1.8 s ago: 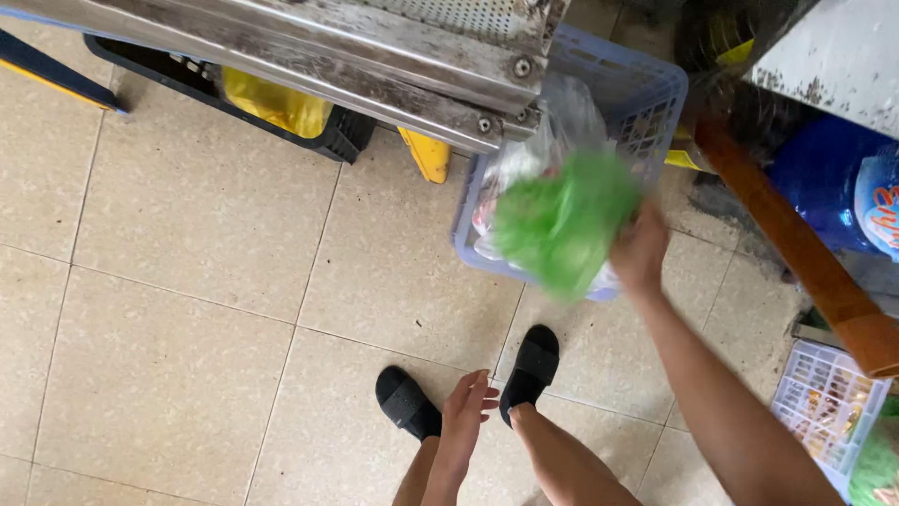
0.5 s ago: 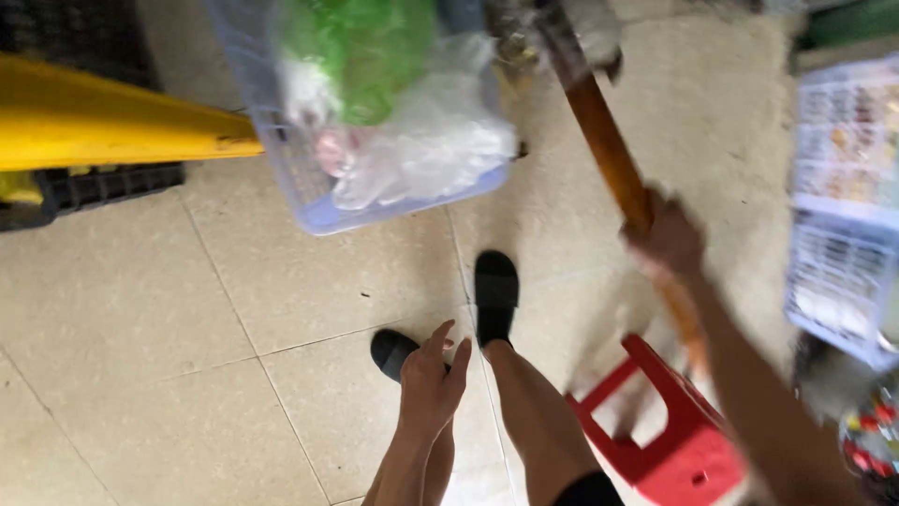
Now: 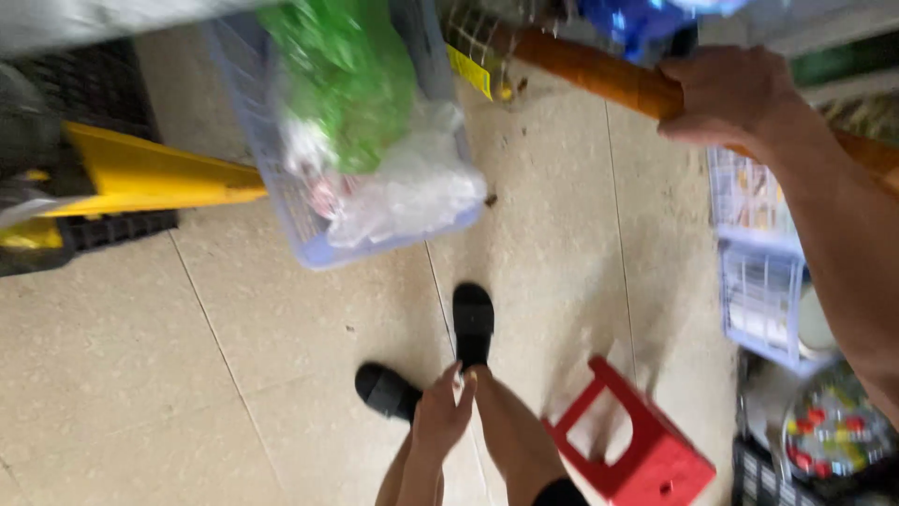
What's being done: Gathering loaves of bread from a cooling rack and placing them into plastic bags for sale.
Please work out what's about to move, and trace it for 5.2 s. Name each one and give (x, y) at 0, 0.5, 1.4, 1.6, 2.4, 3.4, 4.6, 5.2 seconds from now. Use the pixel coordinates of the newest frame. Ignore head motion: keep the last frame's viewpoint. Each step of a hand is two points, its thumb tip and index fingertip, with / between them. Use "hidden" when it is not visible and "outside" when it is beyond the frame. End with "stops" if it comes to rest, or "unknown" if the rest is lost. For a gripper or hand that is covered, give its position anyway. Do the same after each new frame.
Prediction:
long brown pole: (667, 96) (795, 139) (617, 50) (637, 29) (637, 29) hidden hidden hidden
clear plastic bag: (410, 193) (410, 193) (410, 193) (450, 231) (352, 325) outside outside outside
left hand: (472, 376)/(454, 360) (502, 412)/(484, 399) (495, 421)/(476, 405) (501, 423)/(482, 407) (135, 465)/(139, 422) outside unknown
right hand: (676, 129)/(665, 90) (671, 85)/(677, 67) (544, 73)/(538, 36) (482, 195)/(471, 159) (505, 249)/(492, 284) outside outside outside

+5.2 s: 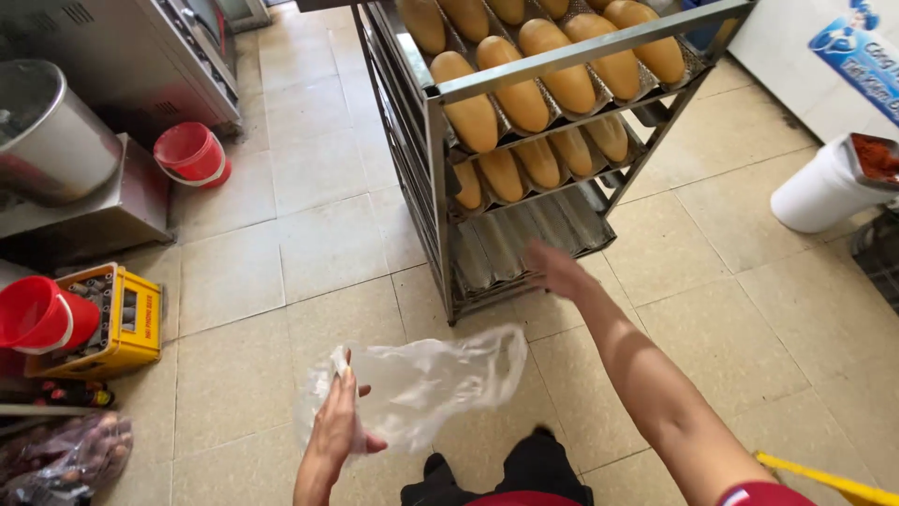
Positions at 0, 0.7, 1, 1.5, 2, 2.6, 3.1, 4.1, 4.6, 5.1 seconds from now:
clear plastic bag: (414, 387) (372, 361) (420, 356) (484, 331) (442, 354) (439, 377) (446, 365) (453, 346) (460, 341) (463, 348)
bread loaf: (607, 135) (607, 135) (607, 135) (645, 147) (504, 302) (436, 370) hidden hidden hidden hidden
bread loaf: (573, 149) (573, 149) (573, 149) (573, 149) (573, 149) (578, 205) (458, 338) hidden hidden hidden
bread loaf: (538, 160) (538, 160) (538, 160) (538, 160) (538, 160) (538, 160) (538, 160) (473, 314) hidden hidden
bread loaf: (501, 171) (501, 171) (501, 171) (501, 171) (501, 171) (501, 171) (501, 171) (501, 171) (510, 222) (444, 340)
bread loaf: (466, 183) (466, 183) (466, 183) (466, 183) (466, 183) (466, 183) (466, 183) (466, 183) (466, 183) (465, 247)
left hand: (348, 362)/(339, 350) (338, 341)/(336, 343) (364, 317)/(360, 315) (398, 289)/(400, 279) (421, 296)/(419, 280) (392, 310)/(398, 287) (411, 294)/(425, 305) (393, 278)/(401, 277) (393, 283)/(393, 279) (390, 285)/(393, 271)
right hand: (532, 239)/(526, 245) (572, 228)/(566, 229) (593, 240)/(579, 250) (617, 181)/(662, 171) (513, 331)/(492, 292) (569, 231)/(601, 220) (479, 366)/(462, 316) (504, 319)/(488, 284) (507, 231)/(525, 222) (458, 286)/(460, 273)

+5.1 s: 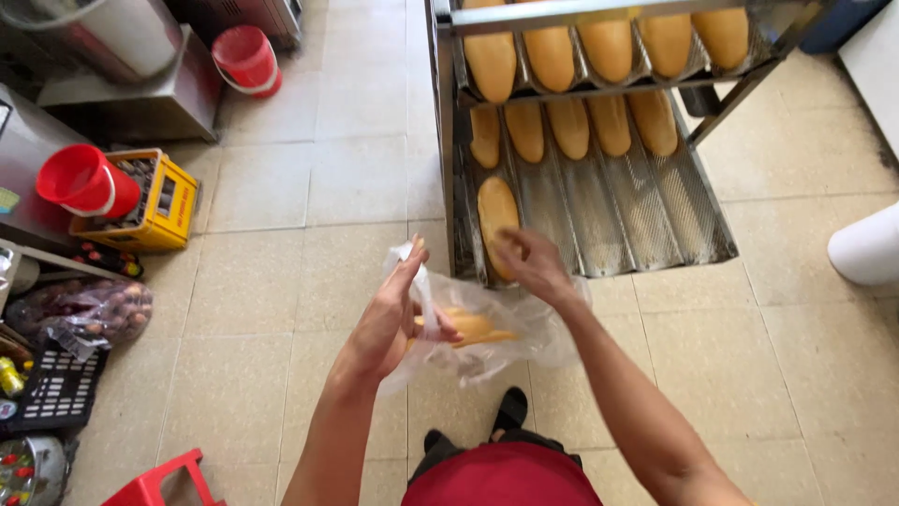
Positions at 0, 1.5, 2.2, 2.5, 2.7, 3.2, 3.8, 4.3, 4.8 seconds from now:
clear plastic bag: (478, 330) (469, 307) (488, 326) (490, 328) (480, 343) (456, 343) (484, 317) (477, 333) (457, 354)
perforated metal baking tray: (607, 31) (607, 31) (607, 31) (607, 31) outside outside stops
bread loaf: (569, 128) (553, 114) (512, 285) (492, 311) hidden hidden hidden hidden hidden
bread loaf: (610, 125) (610, 125) (610, 125) (610, 125) (610, 125) (610, 125) (585, 103) (601, 118) (453, 325)
left hand: (412, 254)/(417, 239) (391, 259)/(382, 260) (420, 261)/(427, 264) (408, 287)/(418, 288) (398, 292)/(404, 280) (355, 314)/(364, 302) (391, 284)/(395, 274) (396, 280)/(399, 272) (360, 294)/(374, 280)
right hand: (482, 265)/(486, 251) (531, 132)/(568, 118) (516, 317)/(493, 288) (530, 187)/(524, 186) (591, 89)/(577, 85) (564, 127)/(560, 125) (551, 145)/(596, 121) (581, 148)/(620, 126) (459, 269)/(451, 253)

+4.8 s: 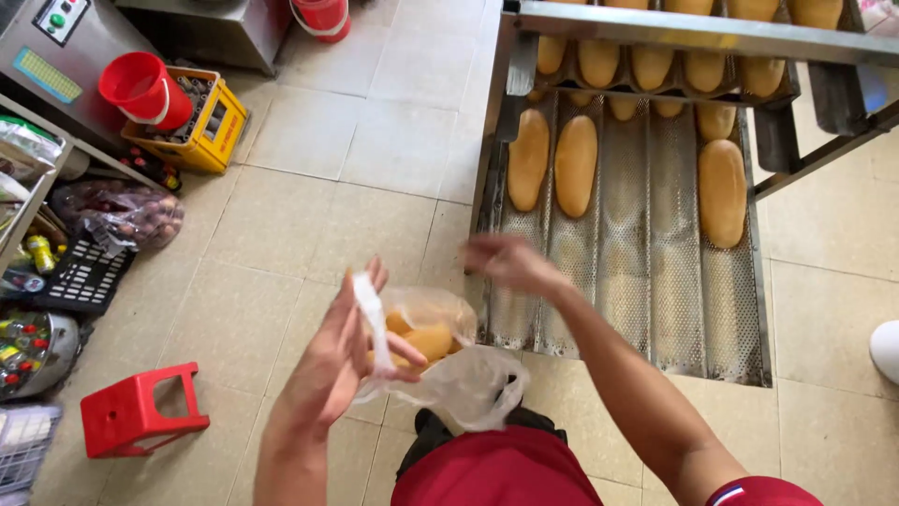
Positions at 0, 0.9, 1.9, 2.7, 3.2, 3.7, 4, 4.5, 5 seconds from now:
clear plastic bag: (438, 358) (421, 356) (415, 357) (429, 339) (429, 357) (453, 352) (399, 389) (399, 384) (454, 374)
perforated metal baking tray: (653, 76) (653, 76) (653, 76) (653, 76) (653, 76) (653, 76) (653, 76) (638, 88) (628, 150)
bread loaf: (575, 166) (506, 240) hidden hidden hidden hidden hidden hidden hidden
bread loaf: (527, 160) (527, 160) (534, 156) (413, 335) hidden hidden hidden hidden hidden
bread loaf: (722, 193) (722, 193) (722, 193) (722, 193) (699, 170) (446, 319) hidden hidden hidden
left hand: (345, 282)/(373, 264) (340, 266)/(363, 252) (319, 285)/(342, 278) (310, 272)/(349, 247) (312, 282)/(341, 269) (349, 262)/(379, 240) (257, 348)/(293, 320) (255, 336)/(287, 320) (309, 331)/(362, 323)
right hand: (469, 266)/(465, 246) (544, 239)/(536, 231) (521, 201)/(547, 146) (554, 225)/(551, 199) (664, 199)/(718, 199) (476, 326)/(459, 274) (594, 120)/(577, 128) (666, 178)/(654, 171) (775, 265)/(782, 266)

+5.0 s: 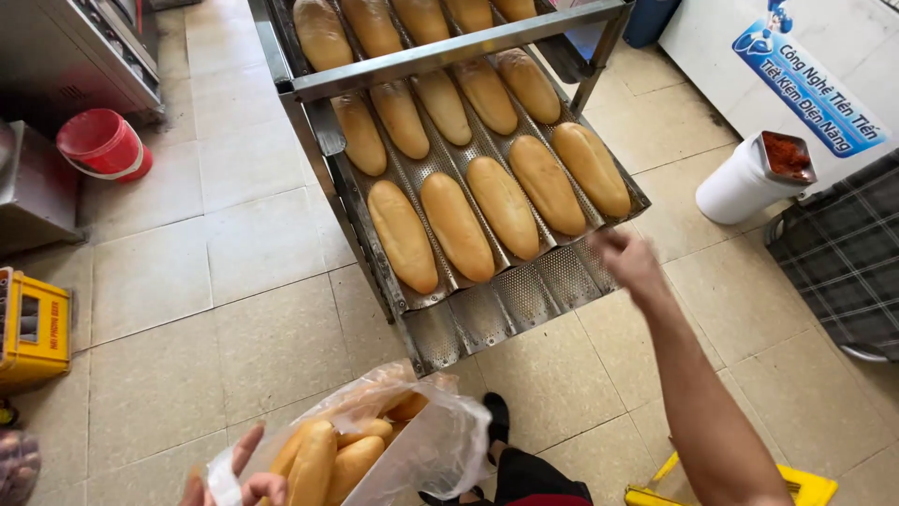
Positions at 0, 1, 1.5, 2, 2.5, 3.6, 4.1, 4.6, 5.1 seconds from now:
clear plastic bag: (379, 443) (378, 439) (390, 437) (365, 450) (384, 431) (376, 472) (370, 469) (366, 470) (354, 463)
bread loaf: (591, 169) (386, 397) hidden hidden hidden hidden hidden hidden hidden
bread loaf: (546, 184) (546, 184) (480, 183) (512, 167) (351, 440) hidden hidden hidden hidden
bread loaf: (503, 207) (503, 207) (503, 207) (503, 207) (503, 207) (348, 457) hidden hidden hidden
bread loaf: (457, 225) (457, 225) (457, 225) (457, 225) (457, 225) (405, 236) (402, 223) outside hidden
bread loaf: (402, 236) (402, 236) (402, 236) (402, 236) (402, 236) (402, 236) (402, 236) (359, 243) (358, 242)
left hand: (203, 468)/(266, 433) (192, 392)/(263, 359) (220, 390)/(279, 358) (213, 396)/(272, 364) (218, 378)/(279, 348) (188, 425)/(261, 380) (185, 421)/(255, 376) (165, 429)/(255, 379) (171, 421)/(247, 380)
right hand: (588, 239)/(597, 238) (421, 340)/(419, 308) (476, 207)/(505, 197) (517, 175)/(522, 182) (412, 316)/(409, 298) (409, 271)/(411, 243) (424, 234)/(434, 213) (356, 251)/(383, 211) (377, 236)/(398, 200)

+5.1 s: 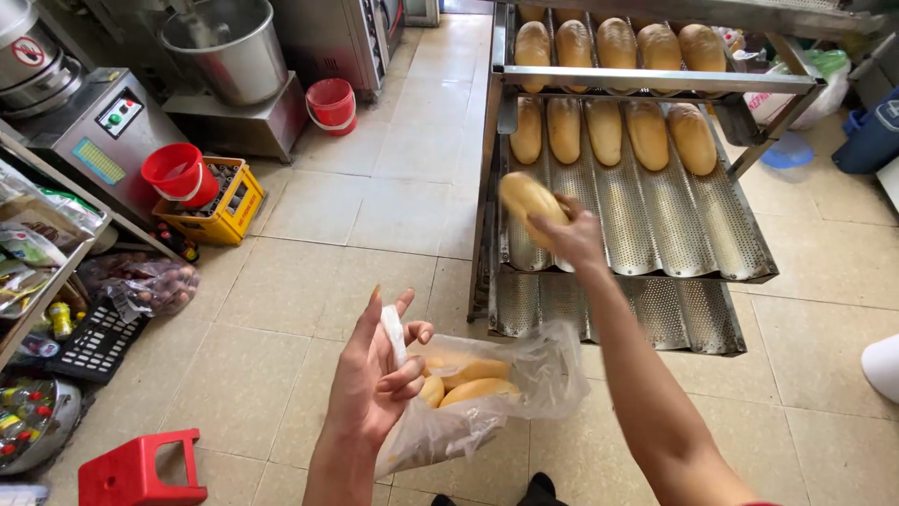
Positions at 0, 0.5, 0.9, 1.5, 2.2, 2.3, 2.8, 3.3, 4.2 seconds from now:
clear plastic bag: (478, 394) (482, 385) (449, 375) (462, 367) (485, 338) (481, 334) (442, 362) (457, 357) (437, 354)
bread loaf: (534, 209) (458, 365) hidden hidden hidden hidden hidden hidden hidden
bread loaf: (565, 129) (565, 129) (565, 129) (566, 135) (496, 253) (465, 281) (449, 320) hidden hidden
bread loaf: (605, 132) (605, 132) (605, 132) (605, 132) (605, 132) (605, 132) (604, 146) (472, 277) (374, 263)
left hand: (368, 296)/(408, 295) (353, 297)/(396, 295) (328, 313)/(371, 304) (341, 296)/(376, 297) (381, 242)/(421, 246) (368, 245)/(419, 246) (322, 286)/(373, 285) (354, 259)/(400, 262) (329, 285)/(371, 283)
right hand: (534, 217)/(560, 190) (507, 217)/(519, 198) (547, 153)/(599, 134) (545, 176)/(577, 170) (545, 278)/(520, 260) (496, 300)/(473, 275) (593, 172)/(625, 161) (510, 299)/(490, 272) (532, 152)/(558, 135)

